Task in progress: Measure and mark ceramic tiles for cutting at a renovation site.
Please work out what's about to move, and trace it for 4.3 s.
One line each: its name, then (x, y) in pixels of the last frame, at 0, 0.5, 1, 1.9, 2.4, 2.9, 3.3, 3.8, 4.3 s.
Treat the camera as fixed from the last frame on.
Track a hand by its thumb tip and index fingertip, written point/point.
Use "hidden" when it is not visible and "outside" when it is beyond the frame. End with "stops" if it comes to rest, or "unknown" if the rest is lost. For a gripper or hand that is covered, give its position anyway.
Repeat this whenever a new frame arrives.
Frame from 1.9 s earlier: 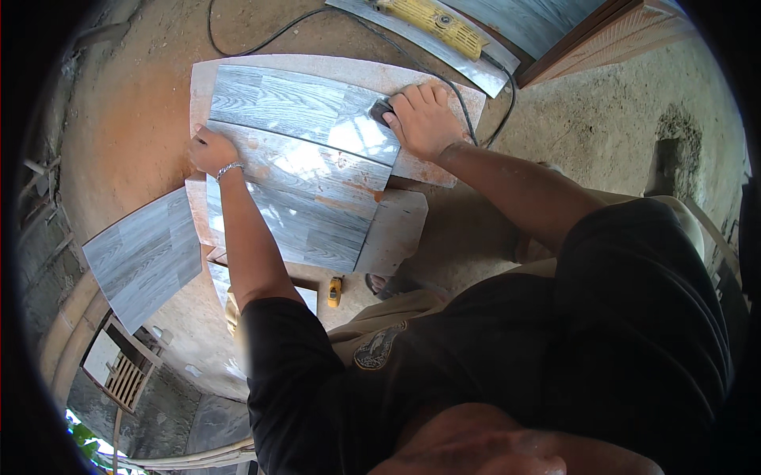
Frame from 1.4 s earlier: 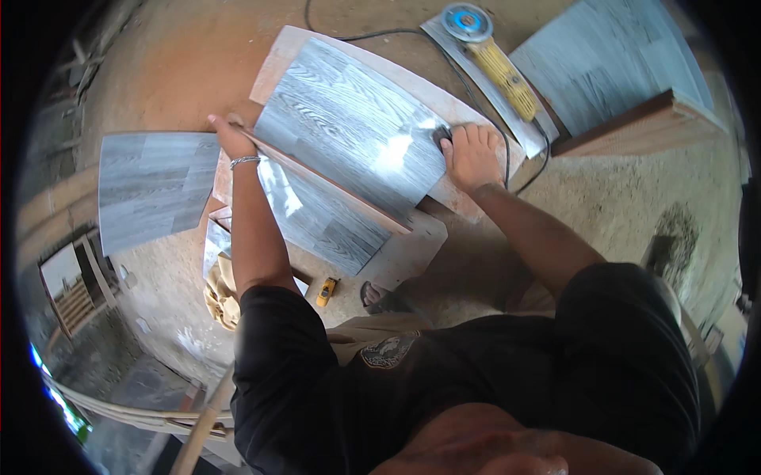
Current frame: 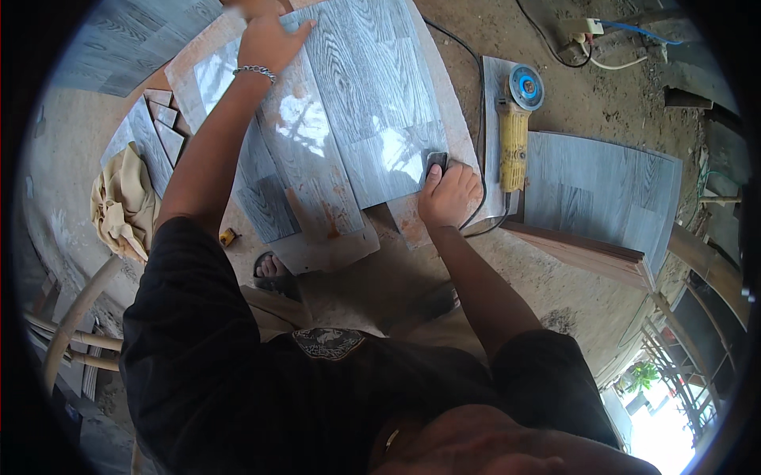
narrow dusty tile strip: (304, 140) (305, 142) (290, 109) (306, 150) (304, 147) (296, 126) (293, 120) (308, 164) (373, 246)
small dark sandpaper piece: (436, 162) (442, 173) (444, 172) (439, 162) (442, 161) (443, 159) (439, 153) (448, 146) (519, 107)
left hand: (315, 25)/(280, 15) (328, 13)/outside (381, 128)/(361, 72) (351, 30)/outside (380, 218)/(391, 179) (363, 181)/(359, 124) (336, 128)/(279, 92) (340, 172)/(294, 120) (344, 276)/(372, 236)
right hand: (434, 167)/(447, 172) (434, 175)/(450, 172) (438, 173)/(453, 174) (433, 167)/(448, 166) (438, 164)/(448, 162) (441, 164)/(452, 164) (439, 158)/(448, 154) (450, 154)/(454, 150) (522, 113)/(513, 113)

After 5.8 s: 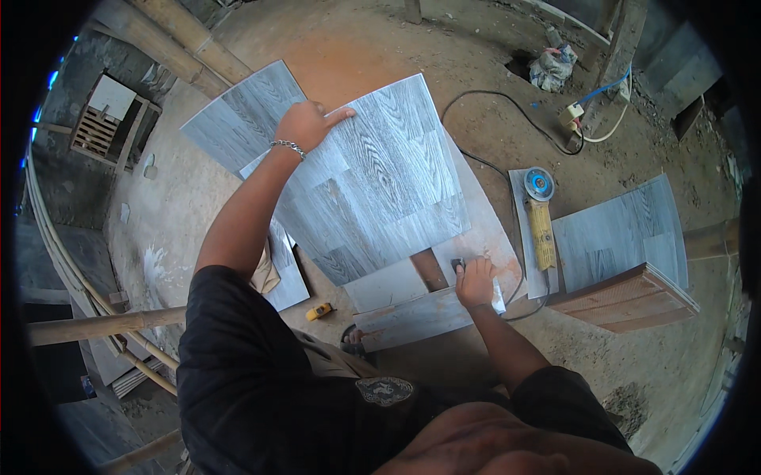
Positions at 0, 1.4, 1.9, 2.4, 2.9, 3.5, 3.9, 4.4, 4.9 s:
grey wood-grain tile: (369, 184) (262, 138) stops
small dark sandpaper piece: (458, 265) (466, 267) (463, 269) (458, 258) (455, 255) (452, 254) (462, 244) stops
left hand: (353, 113)/(314, 129) (227, 109)/(205, 120) (319, 175)/(312, 171) (403, 382)/(380, 354) (406, 441)/(362, 400) (327, 351)/(287, 339) (327, 349)/(284, 338) (358, 345)/(307, 330) (482, 397)/(457, 396)
right hand: (458, 268)/(466, 263) (468, 273)/(477, 270) (463, 274)/(472, 270) (458, 263)/(468, 259) (454, 261)/(466, 254) (451, 253)/(459, 248) (415, 262)/(426, 243) (430, 320)/(412, 282) (422, 307)/(411, 283)

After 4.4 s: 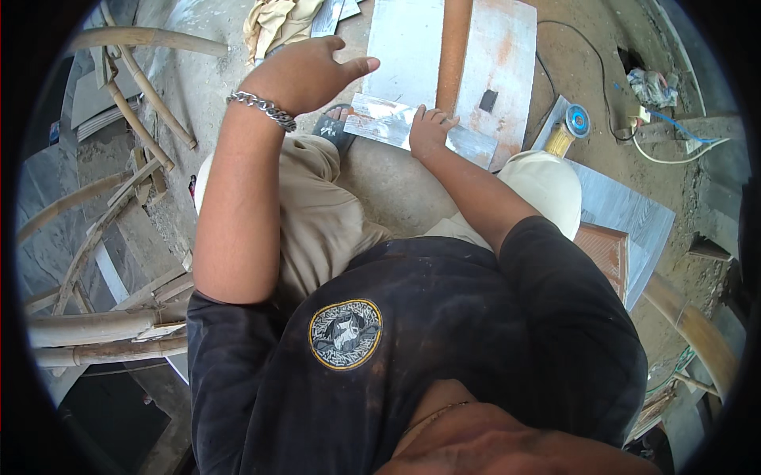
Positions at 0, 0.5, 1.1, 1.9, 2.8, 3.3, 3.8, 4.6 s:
narrow dusty tile strip: (414, 128) (416, 131) (419, 134) (420, 139) (399, 148) (411, 154) stops
grey wood-grain tile: (602, 259) (602, 259) (602, 259) (602, 259) (602, 259) (602, 259) (602, 259) (570, 298)
left hand: (373, 65)/(329, 47) (437, 205)/(414, 189) (441, 239)/(440, 190) (374, 132)/(349, 94) (349, 106)/(330, 78) (347, 125)/(333, 93) (335, 103)/(336, 73) (352, 87)/(355, 67)
right hand: (414, 148)/(422, 106) (414, 134)/(420, 108) (418, 139)/(419, 113) (415, 126)/(416, 118) (403, 156)/(407, 153) (516, 113)/(531, 102) (584, 307)/(613, 312) (566, 328)/(575, 320)

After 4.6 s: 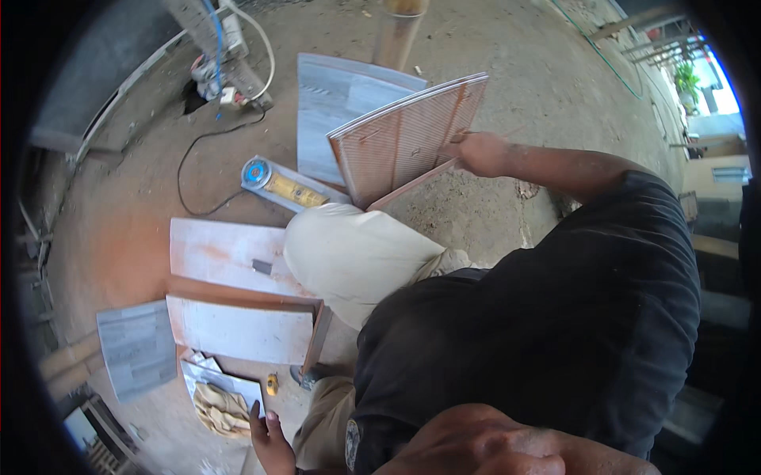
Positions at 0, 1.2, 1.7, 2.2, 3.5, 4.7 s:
grey wood-grain tile: (416, 184) (192, 325) (220, 319) (221, 308) (145, 309) (186, 337)
left hand: (267, 412)/(254, 400) (336, 435)/(304, 422) (346, 437)/(309, 420) (338, 436)/(297, 420) (353, 452)/(310, 438) (359, 459)/(315, 442)
right hand: (459, 161)/(449, 150) (207, 303)/(198, 304) (265, 308)/(246, 320) (265, 311)/(248, 321) (114, 289)/(130, 254) (152, 325)/(147, 318)

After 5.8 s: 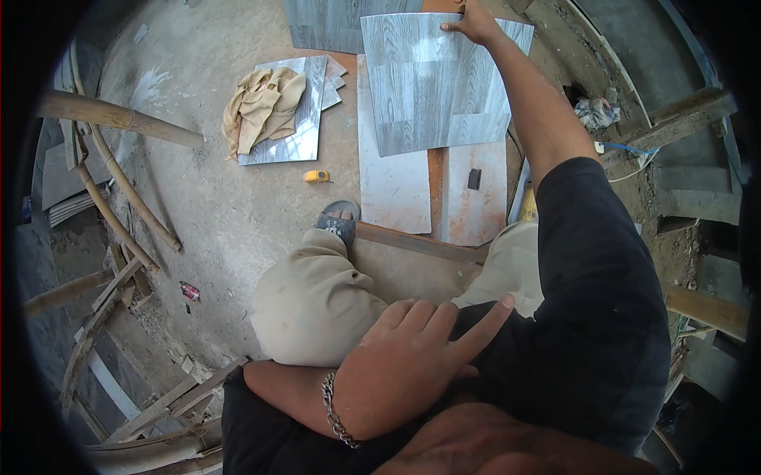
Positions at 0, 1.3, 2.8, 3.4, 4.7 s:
grey wood-grain tile: (440, 83) (429, 84) (435, 99) (459, 130) (441, 91)
left hand: (463, 372)/(507, 302) (460, 378)/(489, 313) (477, 359)/(495, 289) (461, 353)/(471, 295) (340, 22)/outside
right hand: (444, 26)/(459, 1) (436, 28)/(452, 9) (439, 26)/(446, 12) (491, 126)/(507, 113) (466, 44)/(479, 45)

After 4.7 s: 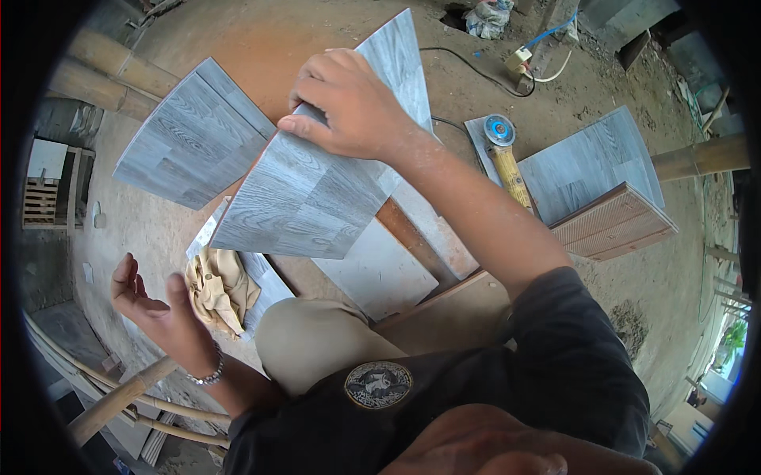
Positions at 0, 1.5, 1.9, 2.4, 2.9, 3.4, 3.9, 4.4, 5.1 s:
grey wood-grain tile: (327, 172) (347, 199) (350, 196) (340, 205) (342, 205) stops
crumpled beige cloth: (219, 289) (219, 289) (219, 289) (219, 289) (219, 289) (221, 278) (348, 218) (335, 242) (279, 194)
left hand: (168, 268)/(128, 260) (249, 212)/(270, 215) (281, 231)/(279, 231) (312, 272)/(305, 263) (292, 265)/(277, 261) (207, 278)/(208, 259) (314, 266)/(303, 237) (309, 217)/(303, 190) (250, 210)/(248, 196)
right hand: (286, 132)/(303, 107) (380, 129)/(401, 125) (440, 234)/(443, 207) (409, 210)/(429, 185) (431, 200)/(443, 191) (384, 262)/(387, 242) (386, 273)/(365, 252) (350, 265)/(341, 234) (272, 222)/(268, 195)

